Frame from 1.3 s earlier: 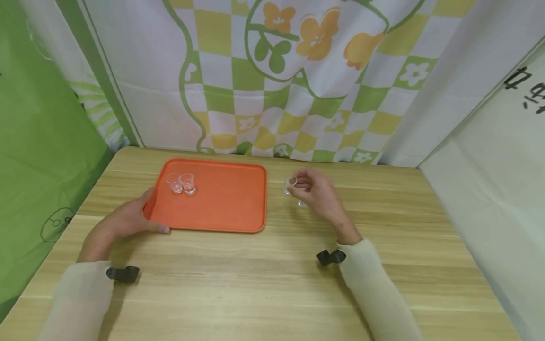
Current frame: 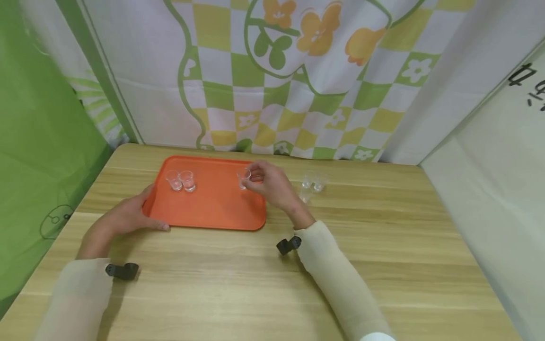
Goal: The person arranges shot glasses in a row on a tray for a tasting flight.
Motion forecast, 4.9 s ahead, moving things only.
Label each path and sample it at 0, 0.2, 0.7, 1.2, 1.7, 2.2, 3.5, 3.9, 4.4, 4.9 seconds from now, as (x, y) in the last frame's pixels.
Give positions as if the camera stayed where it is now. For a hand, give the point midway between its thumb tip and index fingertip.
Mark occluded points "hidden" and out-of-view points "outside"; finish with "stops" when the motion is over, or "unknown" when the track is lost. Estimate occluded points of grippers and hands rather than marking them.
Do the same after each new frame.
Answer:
clear shot glass: (244, 181) (237, 181) (223, 182) (215, 183) (211, 183) (205, 183) stops
right hand: (248, 179) (241, 179) (229, 179) (220, 180) (216, 180) (211, 181) (209, 180) (210, 180) (216, 179) (223, 180)

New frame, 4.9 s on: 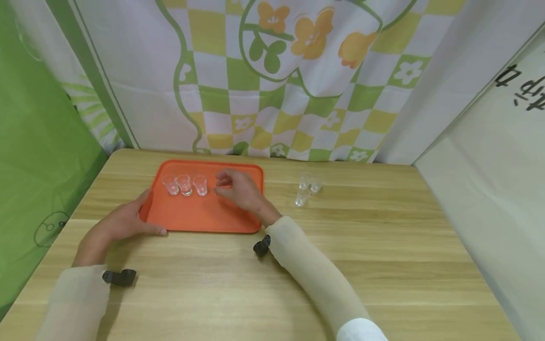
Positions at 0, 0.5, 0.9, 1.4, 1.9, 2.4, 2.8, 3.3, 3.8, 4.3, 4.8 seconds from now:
right hand: (220, 183) (226, 188) (242, 196) (262, 198) (285, 192) (299, 189) (302, 190) (304, 191) stops

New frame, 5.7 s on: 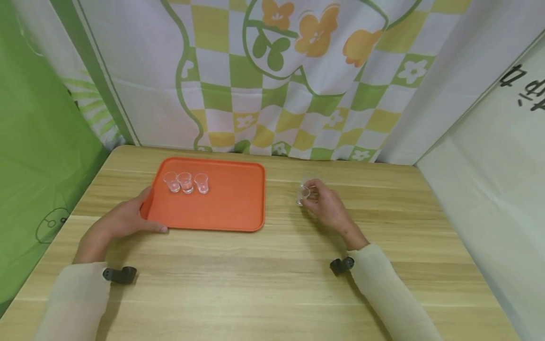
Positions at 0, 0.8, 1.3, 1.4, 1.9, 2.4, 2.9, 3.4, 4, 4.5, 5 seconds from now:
clear shot glass: (303, 195) (294, 192) (286, 190) (284, 190) (275, 190) (265, 189) (253, 188) (246, 187) (231, 185) (222, 185) (218, 184)
right hand: (306, 194) (297, 190) (289, 188) (287, 187) (277, 186) (267, 185) (256, 184) (249, 182) (234, 182) (224, 182) (219, 180)

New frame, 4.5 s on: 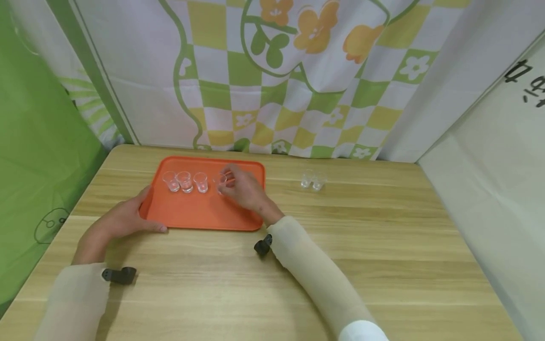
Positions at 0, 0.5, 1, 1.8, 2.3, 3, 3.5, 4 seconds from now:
right hand: (224, 181) (219, 179) (219, 180) (219, 180) (228, 179) (253, 182) (269, 187) (292, 182)

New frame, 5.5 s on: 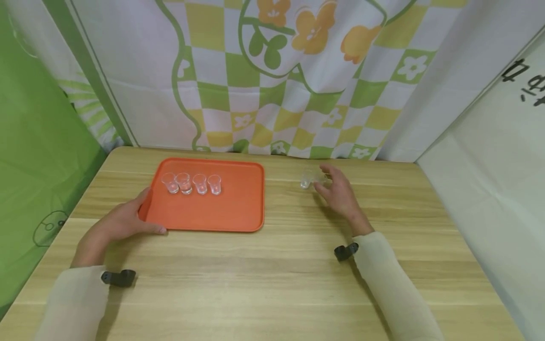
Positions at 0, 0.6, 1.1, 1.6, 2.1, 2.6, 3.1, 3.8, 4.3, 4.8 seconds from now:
right hand: (321, 175) (322, 178) (322, 179) (322, 179) (322, 179) (322, 179) (324, 179) (323, 182) (320, 184) (314, 186)

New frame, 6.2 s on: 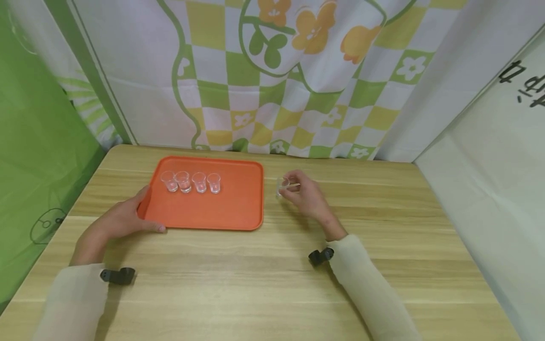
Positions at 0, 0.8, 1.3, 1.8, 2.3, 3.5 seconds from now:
clear shot glass: (282, 188) (266, 186) (256, 184) (246, 185) (237, 184) (229, 184)
right hand: (286, 185) (269, 182) (260, 181) (250, 181) (242, 181) (233, 181)

